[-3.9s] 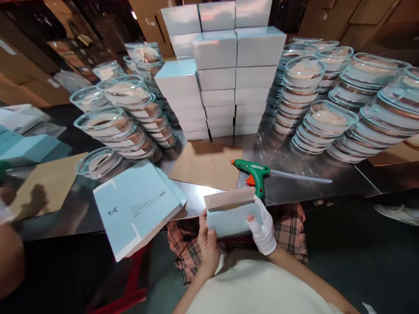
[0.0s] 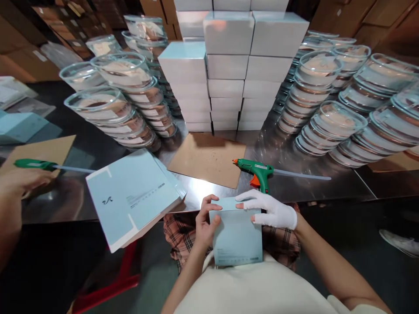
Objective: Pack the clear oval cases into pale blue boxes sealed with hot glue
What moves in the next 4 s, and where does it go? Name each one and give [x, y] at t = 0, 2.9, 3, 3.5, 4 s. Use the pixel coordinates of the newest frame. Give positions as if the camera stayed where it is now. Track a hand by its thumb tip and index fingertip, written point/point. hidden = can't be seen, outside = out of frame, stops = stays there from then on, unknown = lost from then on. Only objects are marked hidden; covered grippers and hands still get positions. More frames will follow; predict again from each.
pale blue box: [237, 232] [208, 196] [217, 195] [233, 196] [234, 195]
clear oval case: [340, 122] hidden [364, 111] [273, 174] [236, 196]
left hand: [219, 214]/[221, 210] [208, 215]/[196, 199] [213, 216]/[197, 195] [221, 222]/[219, 184] [216, 226]/[214, 199]

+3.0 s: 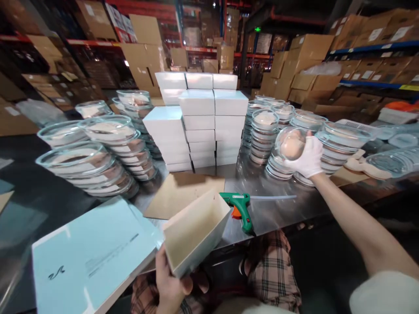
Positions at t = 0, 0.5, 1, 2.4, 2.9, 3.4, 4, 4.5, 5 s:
green hot glue gun: [240, 205] [240, 205] [240, 205] [240, 207] hidden hidden [235, 199] stops
pale blue box: [196, 234] [211, 231] [209, 230] [203, 262] [215, 256] [212, 250] [206, 253] [214, 262] [209, 263]
clear oval case: [291, 147] [227, 203] [208, 230] hidden hidden hidden hidden hidden hidden
left hand: [192, 260]/[175, 238] [199, 265]/[197, 220] [193, 270]/[190, 239] [186, 257]/[181, 252] [210, 242]/[205, 236] [201, 245]/[196, 240] [188, 247]/[185, 242] [183, 241]/[171, 231] [183, 244]/[189, 243]
right hand: [280, 153]/[304, 134] [239, 220]/[226, 228] [233, 242]/[225, 211] [237, 223]/[234, 222] unknown

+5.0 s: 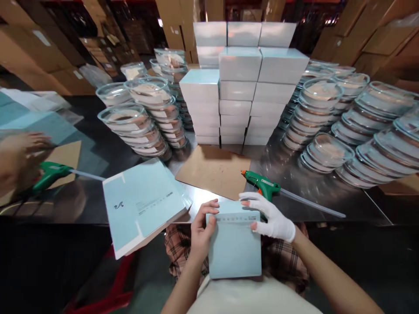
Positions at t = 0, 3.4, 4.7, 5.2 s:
green hot glue gun: [263, 184] [263, 184] [281, 180] [256, 226]
pale blue box: [235, 241] [199, 70] stops
pale blue box: [143, 204] [243, 238] [236, 235] [242, 240]
left hand: [212, 217]/[217, 218] [236, 254]/[226, 230] [226, 225]/[220, 218] [238, 223]/[232, 216]

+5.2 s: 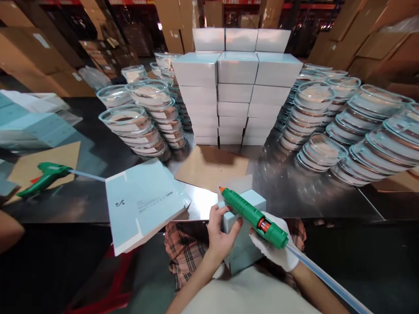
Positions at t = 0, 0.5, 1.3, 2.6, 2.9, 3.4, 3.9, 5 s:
green hot glue gun: [254, 219] [258, 205] [263, 185] [263, 185] [263, 185] [263, 185] [263, 185] [259, 188]
pale blue box: [241, 233] [239, 229] [238, 231] [244, 216] [228, 217] [237, 200] [233, 200] [228, 205]
clear oval case: [325, 151] [325, 151] [325, 151] [325, 151] [319, 161] [311, 175] [229, 201] hidden
left hand: [236, 217]/[231, 210] [230, 221]/[223, 213] [225, 226]/[218, 217] [234, 235]/[224, 202] [219, 231]/[200, 211] [226, 229]/[213, 195] [215, 218]/[215, 198] [222, 220]/[214, 211]

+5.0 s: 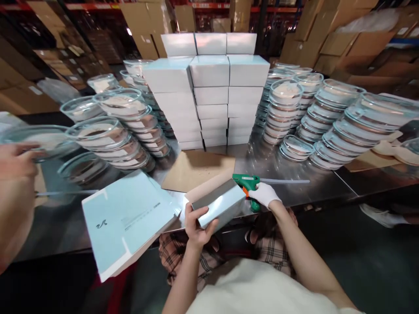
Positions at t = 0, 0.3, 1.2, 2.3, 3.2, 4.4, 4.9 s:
green hot glue gun: [247, 184] [245, 183] [241, 211] [245, 180] stops
pale blue box: [217, 206] [203, 231] [228, 227] [220, 227] [226, 234] [252, 46] [252, 46]
pale blue box: [128, 220] [128, 220] [128, 220] [128, 220] [128, 220] [134, 216] [205, 221]
left hand: [213, 221]/[204, 214] [189, 239]/[181, 233] [221, 216]/[214, 212] [204, 218]/[198, 214] [204, 217]/[206, 217] [120, 212]/[99, 225] [190, 234]/[188, 224]
right hand: [250, 193]/[254, 194] [251, 190]/[255, 191] [236, 231]/[238, 225] [244, 180]/[246, 190] [240, 217]/[228, 210] [284, 21]/[289, 32] [226, 195]/[217, 185]

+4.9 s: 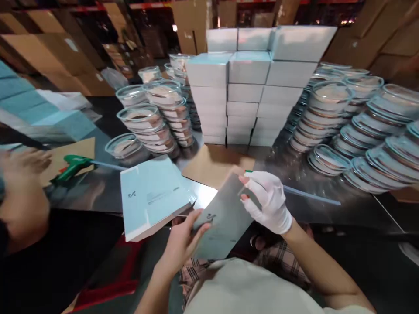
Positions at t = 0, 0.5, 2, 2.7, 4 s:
green hot glue gun: [249, 173] [249, 173] [249, 173] [264, 186] [282, 208]
pale blue box: [223, 218] [230, 240] [248, 237] [236, 235] [239, 229]
left hand: [205, 226]/[203, 216] [209, 243]/[215, 231] [229, 258]/[222, 230] [224, 227]/[220, 219] [229, 222]/[223, 215]
right hand: [246, 198]/[240, 186] [255, 228]/[253, 221] [264, 232]/[265, 219] [263, 195]/[267, 196] [274, 217]/[270, 211]

